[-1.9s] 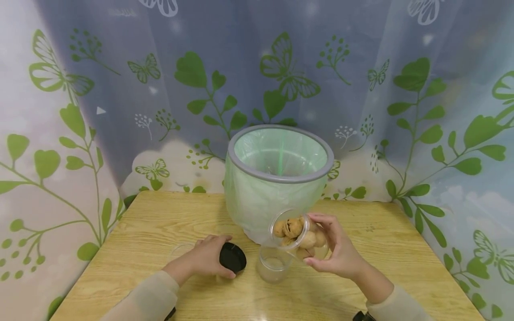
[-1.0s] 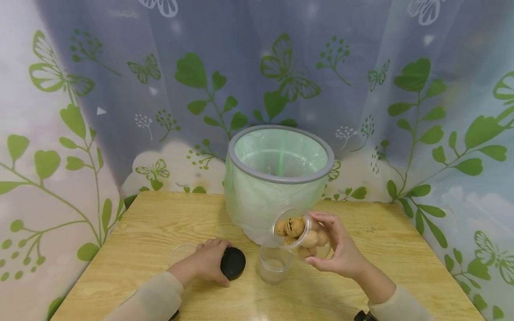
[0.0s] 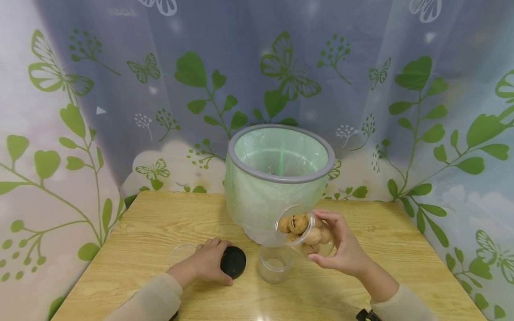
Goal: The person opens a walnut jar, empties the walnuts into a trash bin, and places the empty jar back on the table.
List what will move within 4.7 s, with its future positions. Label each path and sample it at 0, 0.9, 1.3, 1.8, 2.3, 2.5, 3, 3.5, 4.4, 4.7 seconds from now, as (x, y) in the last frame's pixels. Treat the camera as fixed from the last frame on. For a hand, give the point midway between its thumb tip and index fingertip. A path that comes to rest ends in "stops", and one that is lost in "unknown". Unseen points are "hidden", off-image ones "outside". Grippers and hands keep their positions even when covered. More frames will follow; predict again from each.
left hand: (235, 258) (235, 255) (236, 245) (237, 235) (234, 227) (231, 222) (229, 213) (230, 197) (247, 158) (249, 151)

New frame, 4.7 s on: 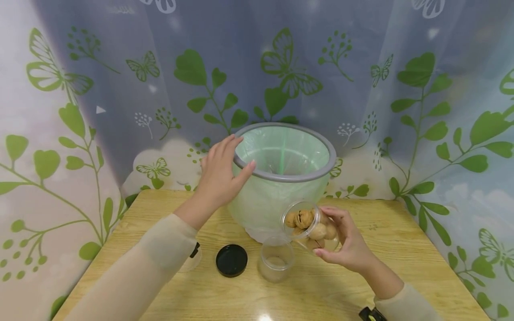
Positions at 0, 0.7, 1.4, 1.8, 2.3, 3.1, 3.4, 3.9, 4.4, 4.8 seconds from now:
clear plastic walnut jar: hidden hidden (314, 226) (317, 222) (326, 215) (342, 200) (347, 192) (356, 182) (360, 173) (359, 165)
bunch of walnuts: hidden hidden (314, 226) (317, 222) (325, 215) (342, 199) (348, 192) (356, 182) (359, 173) (359, 165)

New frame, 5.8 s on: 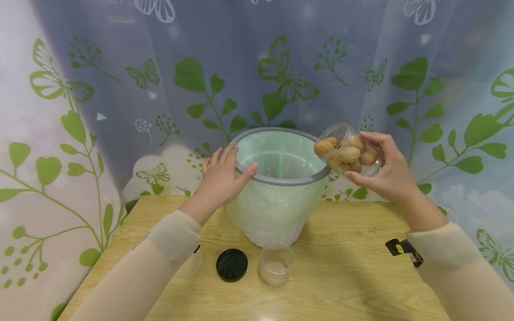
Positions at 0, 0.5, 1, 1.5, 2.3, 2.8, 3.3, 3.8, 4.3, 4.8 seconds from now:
clear plastic walnut jar: (350, 151) (346, 146) (342, 143) (339, 143) (336, 144) (334, 146) (335, 143) stops
bunch of walnuts: (347, 152) (344, 148) (339, 145) (336, 145) (333, 146) (330, 149) (330, 147) (332, 148) (332, 146) (332, 143)
right hand: (351, 156) (346, 151) (341, 148) (337, 147) (333, 148) (330, 149) (331, 147) (331, 149) (331, 147) (330, 144)

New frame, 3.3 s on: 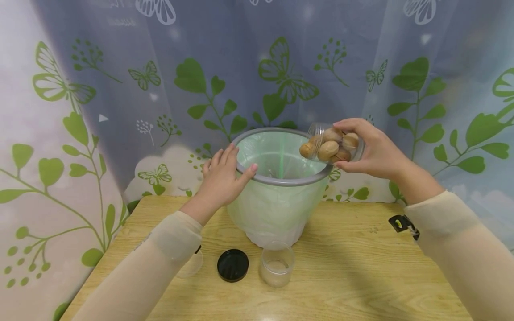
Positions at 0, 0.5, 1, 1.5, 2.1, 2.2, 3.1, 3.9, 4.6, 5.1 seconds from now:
bunch of walnuts: (331, 147) (333, 148) (333, 147) (332, 144) (332, 146) (332, 146) (329, 149) (320, 154) (321, 144) (301, 161)

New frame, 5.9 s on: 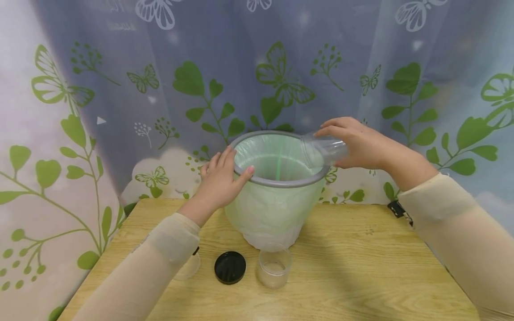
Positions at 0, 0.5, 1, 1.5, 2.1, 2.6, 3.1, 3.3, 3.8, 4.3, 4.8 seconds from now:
clear plastic walnut jar: (326, 148) (326, 149) (328, 148) (332, 146) (340, 148) (345, 153) (352, 161) (355, 166) (361, 175) (368, 186) (367, 198)
right hand: (323, 152) (322, 152) (323, 151) (326, 151) (336, 153) (341, 157) (349, 166) (352, 169) (360, 178) (368, 189) (367, 198)

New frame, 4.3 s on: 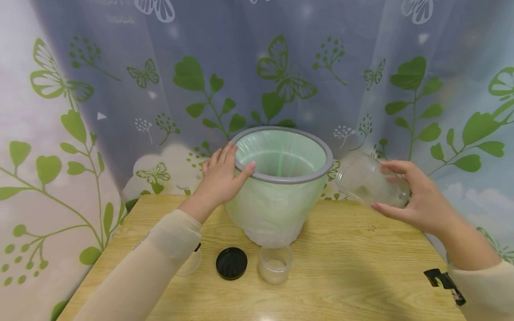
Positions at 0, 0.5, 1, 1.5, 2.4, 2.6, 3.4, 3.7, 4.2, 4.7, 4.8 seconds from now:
clear plastic walnut jar: (371, 182) (370, 194) (364, 205) (359, 214) (344, 228) (342, 229) (336, 245) (334, 248) (331, 252) (329, 256) (329, 256)
right hand: (371, 185) (369, 194) (363, 202) (357, 209) (342, 222) (340, 225) (333, 236) (331, 241) (329, 245) stops

